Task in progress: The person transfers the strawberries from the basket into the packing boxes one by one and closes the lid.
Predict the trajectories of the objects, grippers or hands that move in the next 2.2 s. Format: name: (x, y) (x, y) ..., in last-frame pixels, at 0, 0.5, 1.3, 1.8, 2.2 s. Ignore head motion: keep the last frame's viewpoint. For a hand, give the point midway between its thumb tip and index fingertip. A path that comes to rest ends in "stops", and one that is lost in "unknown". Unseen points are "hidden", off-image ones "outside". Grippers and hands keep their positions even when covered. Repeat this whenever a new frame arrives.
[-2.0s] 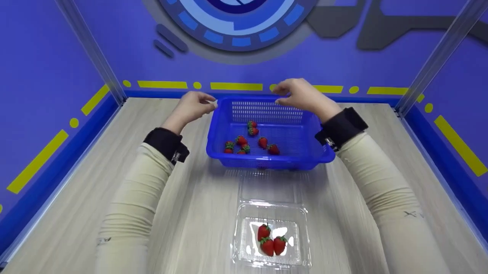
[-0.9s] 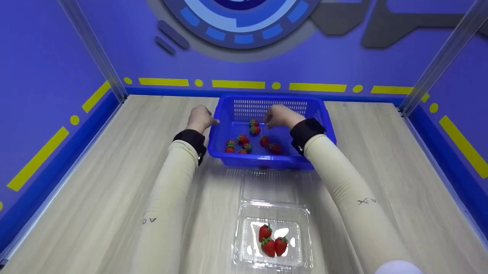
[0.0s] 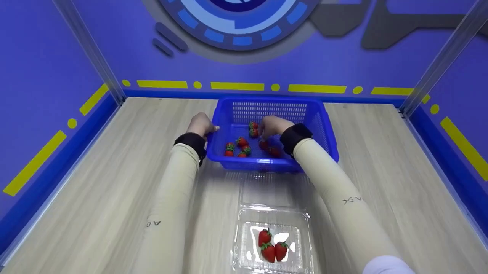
red strawberry: (264, 145) (264, 145) (267, 138) (270, 125) (278, 109)
left hand: (219, 132) (218, 132) (218, 133) (215, 124) (220, 108)
right hand: (265, 141) (265, 147) (267, 138) (269, 129) (277, 111)

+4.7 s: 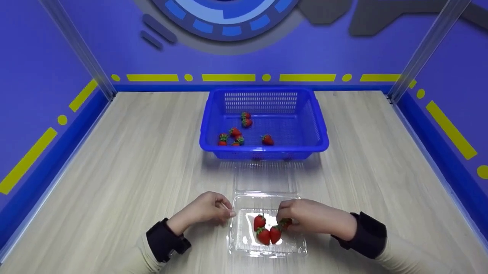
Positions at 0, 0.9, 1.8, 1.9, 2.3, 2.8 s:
left hand: (236, 216) (236, 219) (227, 213) (224, 205) (215, 145) (203, 101)
right hand: (289, 228) (286, 227) (286, 220) (287, 213) (290, 156) (278, 87)

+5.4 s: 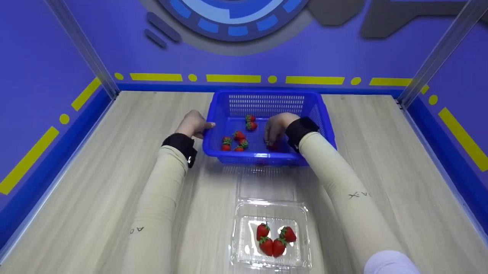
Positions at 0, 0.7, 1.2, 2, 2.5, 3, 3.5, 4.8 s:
red strawberry: (272, 145) (273, 144) (278, 134) (288, 103) (292, 134) (293, 191) (292, 242) (292, 254)
left hand: (215, 130) (215, 130) (214, 126) (227, 113) (247, 153) (240, 182) (236, 204) (237, 229)
right hand: (273, 148) (275, 147) (279, 137) (289, 109) (293, 140) (293, 196) (295, 248) (296, 259)

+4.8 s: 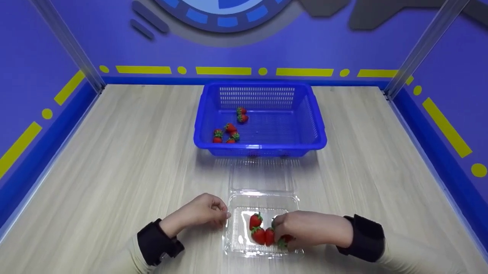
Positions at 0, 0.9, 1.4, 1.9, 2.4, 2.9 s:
left hand: (231, 220) (231, 220) (232, 220) (228, 210) (215, 162) (199, 91)
right hand: (288, 247) (289, 246) (284, 246) (291, 245) (285, 198) (286, 114)

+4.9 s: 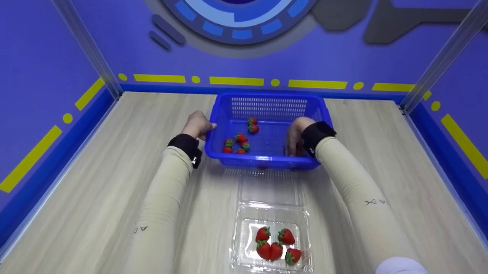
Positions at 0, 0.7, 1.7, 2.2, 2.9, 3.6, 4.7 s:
red strawberry: (299, 148) (296, 152) (289, 144) (287, 121) (294, 135) (290, 209) (293, 233)
left hand: (216, 130) (215, 129) (216, 130) (215, 117) (222, 136) (233, 192) (240, 227)
right hand: (293, 160) (295, 162) (286, 149) (286, 126) (295, 141) (293, 216) (299, 238)

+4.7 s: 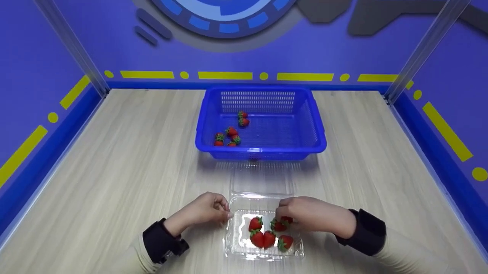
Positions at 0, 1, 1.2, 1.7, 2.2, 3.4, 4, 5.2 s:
left hand: (233, 218) (232, 221) (232, 221) (233, 224) (214, 148) (206, 120) (208, 125) (207, 124)
right hand: (290, 225) (285, 228) (287, 226) (285, 228) (274, 169) (258, 124) (255, 143) (254, 152)

